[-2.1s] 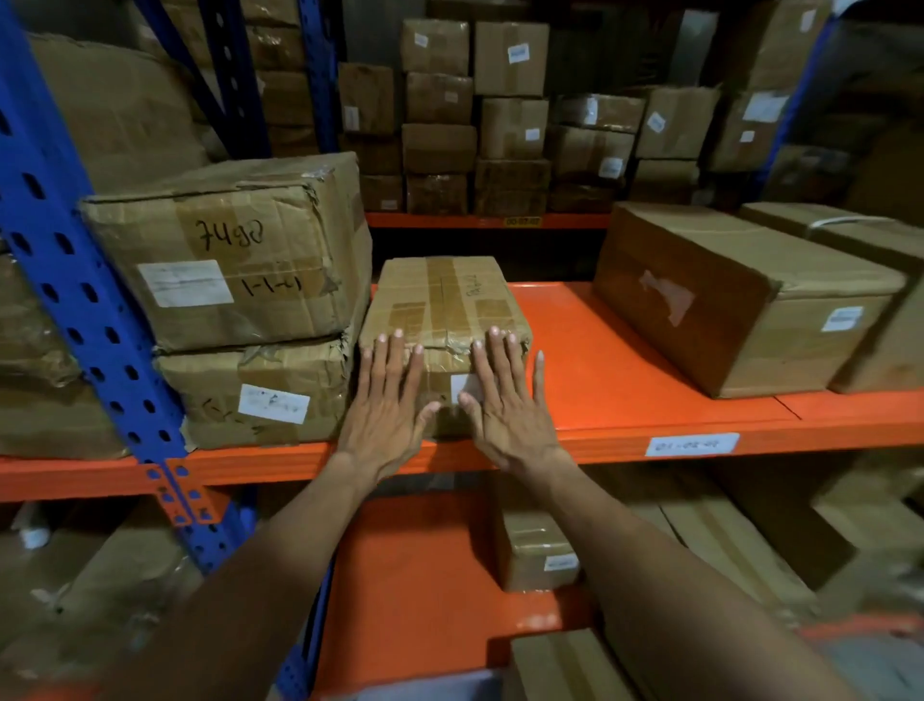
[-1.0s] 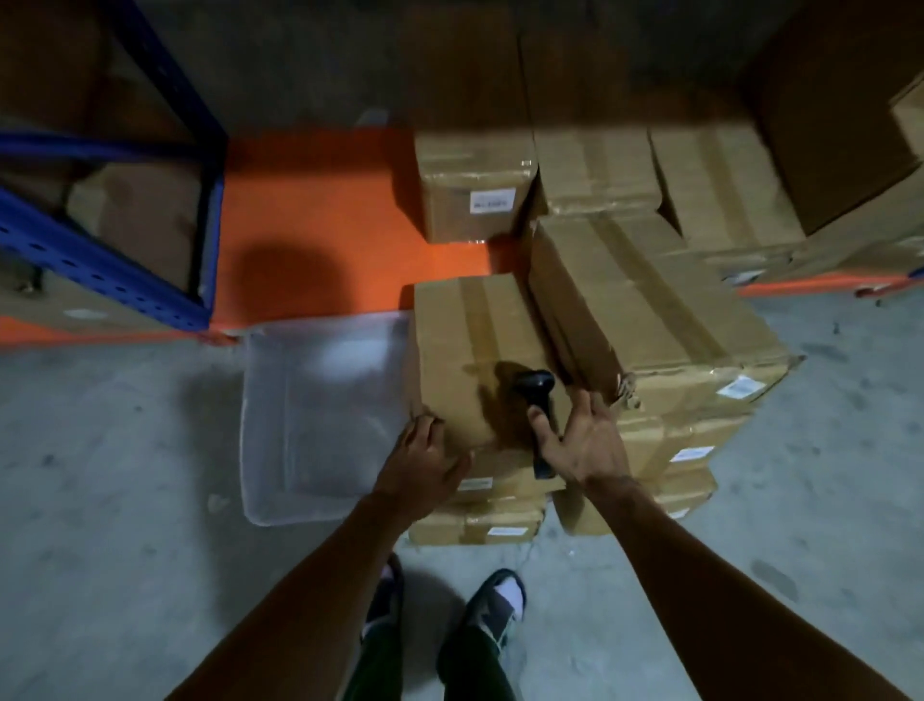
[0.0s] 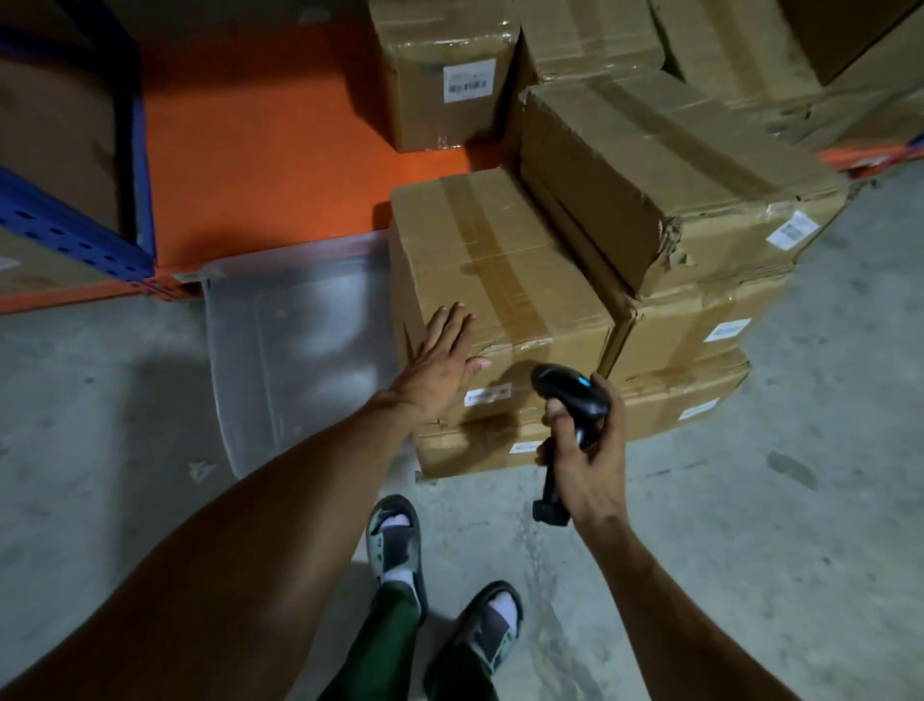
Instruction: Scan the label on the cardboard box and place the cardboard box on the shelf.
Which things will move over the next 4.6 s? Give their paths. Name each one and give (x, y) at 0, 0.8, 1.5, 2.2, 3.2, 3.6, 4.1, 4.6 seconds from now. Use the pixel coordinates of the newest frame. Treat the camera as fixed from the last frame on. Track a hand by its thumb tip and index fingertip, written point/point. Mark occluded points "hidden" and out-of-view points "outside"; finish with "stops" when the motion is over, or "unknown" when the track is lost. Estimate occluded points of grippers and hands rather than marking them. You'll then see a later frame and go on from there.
black handheld barcode scanner: (569, 412) (546, 453) (541, 451) (530, 425) (445, 404) stops
taped cardboard box with barcode label: (495, 289) (495, 289) (495, 289) (419, 308) (426, 305) (427, 309) (430, 311) (411, 292)
left hand: (482, 357)/(468, 313) (481, 363)/(470, 320) (490, 370)/(472, 315) (325, 367)/(338, 324) (343, 380)/(350, 330) (359, 344)/(349, 309) (364, 337)/(339, 296) (295, 321)/(252, 265)
right hand: (554, 405)/(590, 375) (515, 447)/(546, 413) (501, 446)/(537, 407) (510, 421)/(549, 392) (444, 354)/(500, 326) (422, 341)/(469, 312) (426, 336)/(465, 299) (445, 325)/(509, 275)

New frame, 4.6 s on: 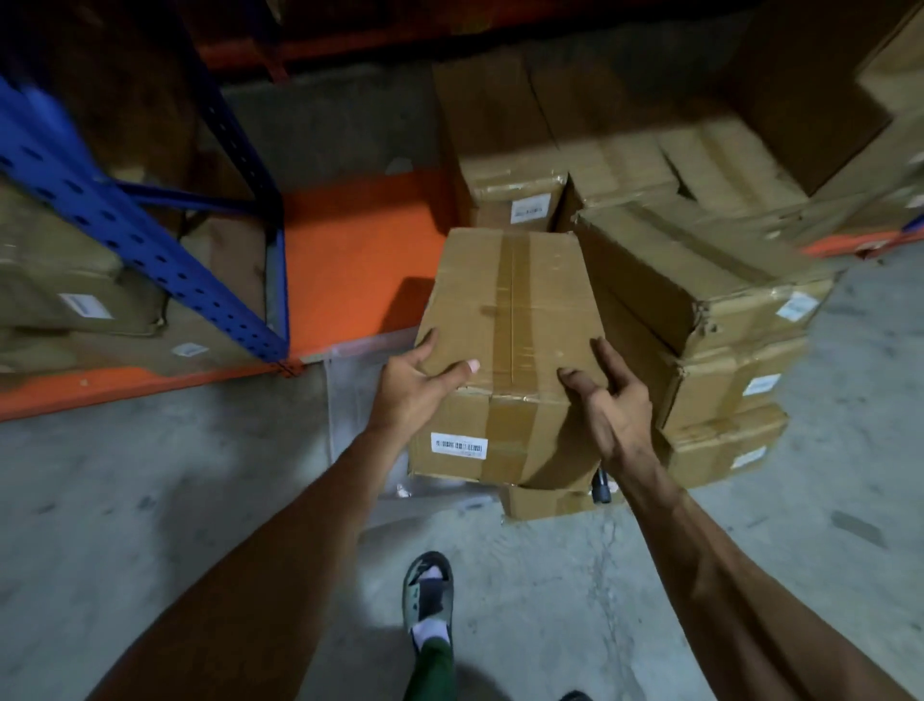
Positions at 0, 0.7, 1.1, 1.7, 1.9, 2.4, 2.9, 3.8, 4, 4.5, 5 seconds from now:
taped cardboard box with barcode label: (508, 357) hidden hidden hidden hidden hidden hidden hidden hidden outside outside

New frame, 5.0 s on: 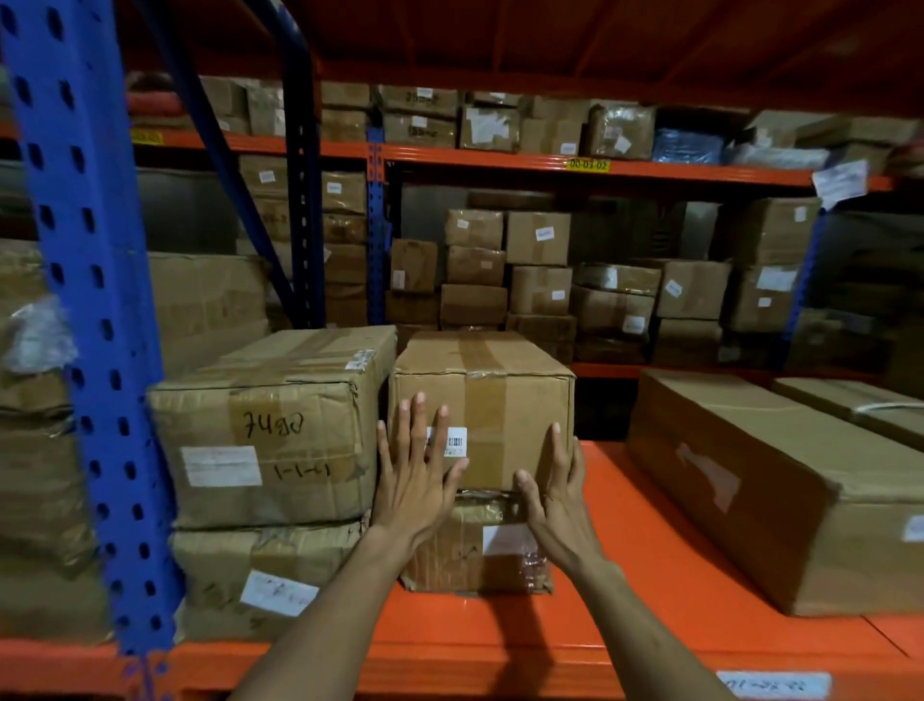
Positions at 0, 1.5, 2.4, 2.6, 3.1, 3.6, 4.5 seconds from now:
left hand: (460, 457)/(434, 407) (467, 559)/(437, 505) (467, 637)/(429, 570) outside/(476, 696) outside outside outside
right hand: (520, 471)/(555, 422) (506, 532)/(570, 473) (541, 616)/(573, 546) outside/(614, 697) outside outside outside

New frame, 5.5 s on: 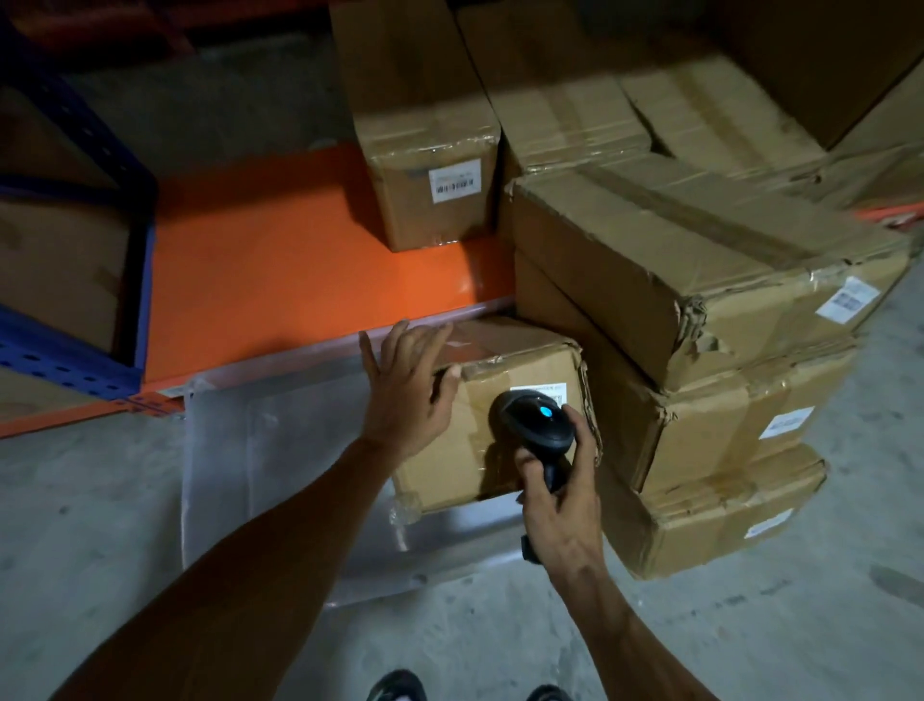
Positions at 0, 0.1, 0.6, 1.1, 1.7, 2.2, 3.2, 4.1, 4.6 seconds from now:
black handheld barcode scanner: (540, 437) (542, 432) (572, 438) (589, 444) (584, 429) (590, 429) (743, 232) (762, 282) (762, 282)
left hand: (451, 375)/(447, 331) (455, 406)/(472, 347) (454, 415)/(476, 369) (484, 482)/(467, 370) (493, 474)/(471, 360) (490, 476)/(469, 369) (467, 478)/(460, 376) (479, 475)/(468, 367) (406, 360)/(387, 348)
right hand: (523, 455)/(564, 406) (525, 452)/(565, 406) (552, 454)/(596, 405) (557, 427)/(593, 402) (557, 416)/(590, 394) (564, 417)/(597, 390) (723, 251)/(799, 177) (564, 327)/(596, 287) (516, 328)/(539, 323)

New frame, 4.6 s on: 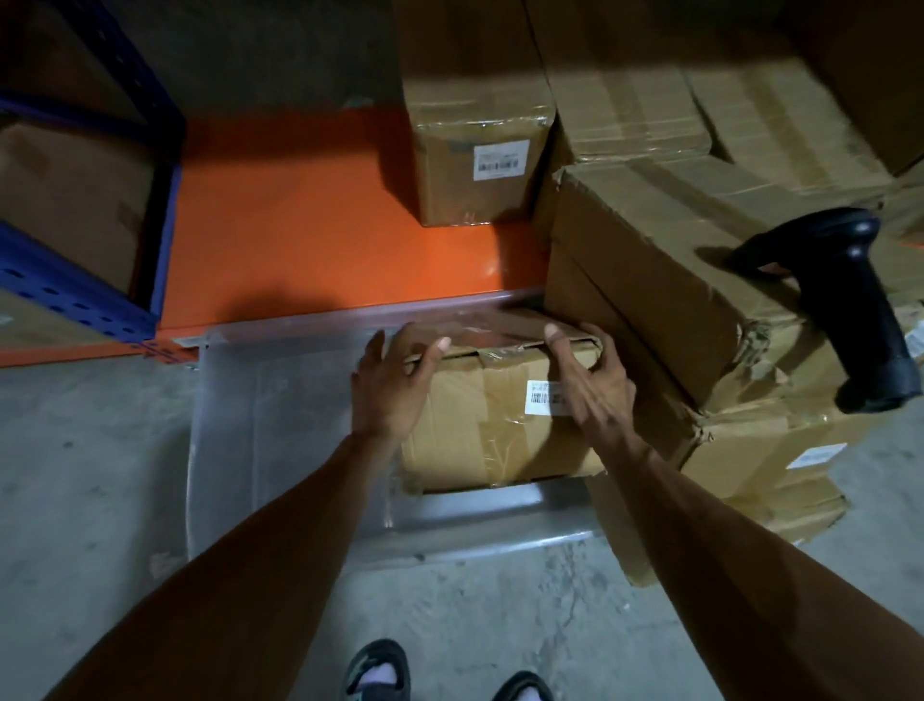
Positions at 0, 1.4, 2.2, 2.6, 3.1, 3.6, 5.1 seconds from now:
cardboard box with torn white sticker: (498, 405) (420, 594) hidden hidden hidden hidden hidden
left hand: (437, 344)/(417, 328) (243, 506)/(209, 385) unknown
right hand: (557, 326)/(577, 322) (643, 563)/(683, 465) unknown

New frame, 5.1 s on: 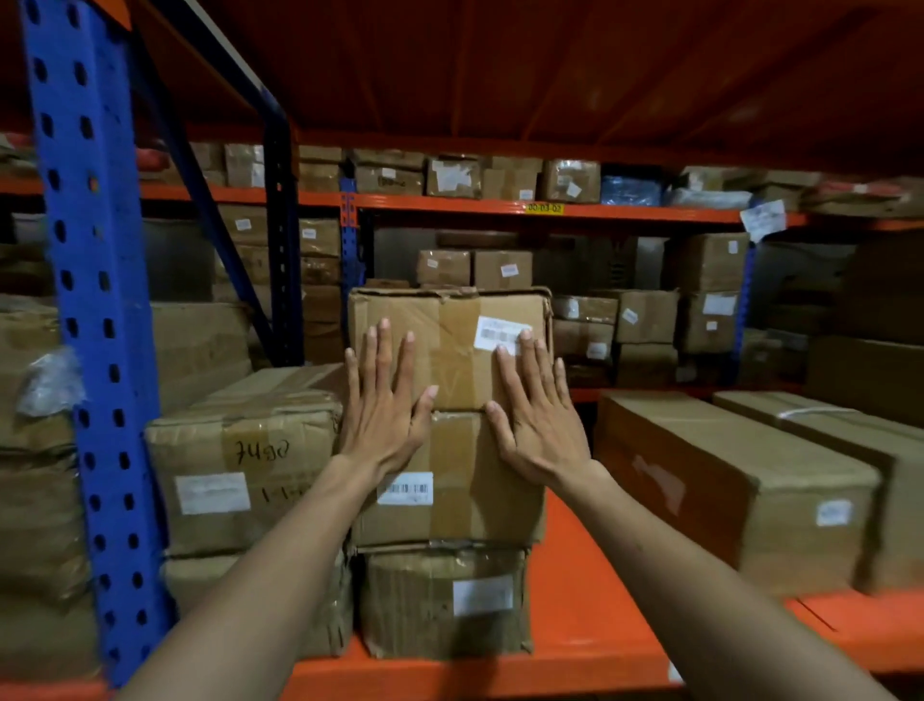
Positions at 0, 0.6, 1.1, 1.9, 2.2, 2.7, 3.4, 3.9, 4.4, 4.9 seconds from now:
left hand: (428, 389)/(403, 334) outside/(582, 650) outside outside outside outside outside outside outside outside
right hand: (492, 403)/(509, 345) outside/(712, 663) outside outside outside outside outside outside outside outside

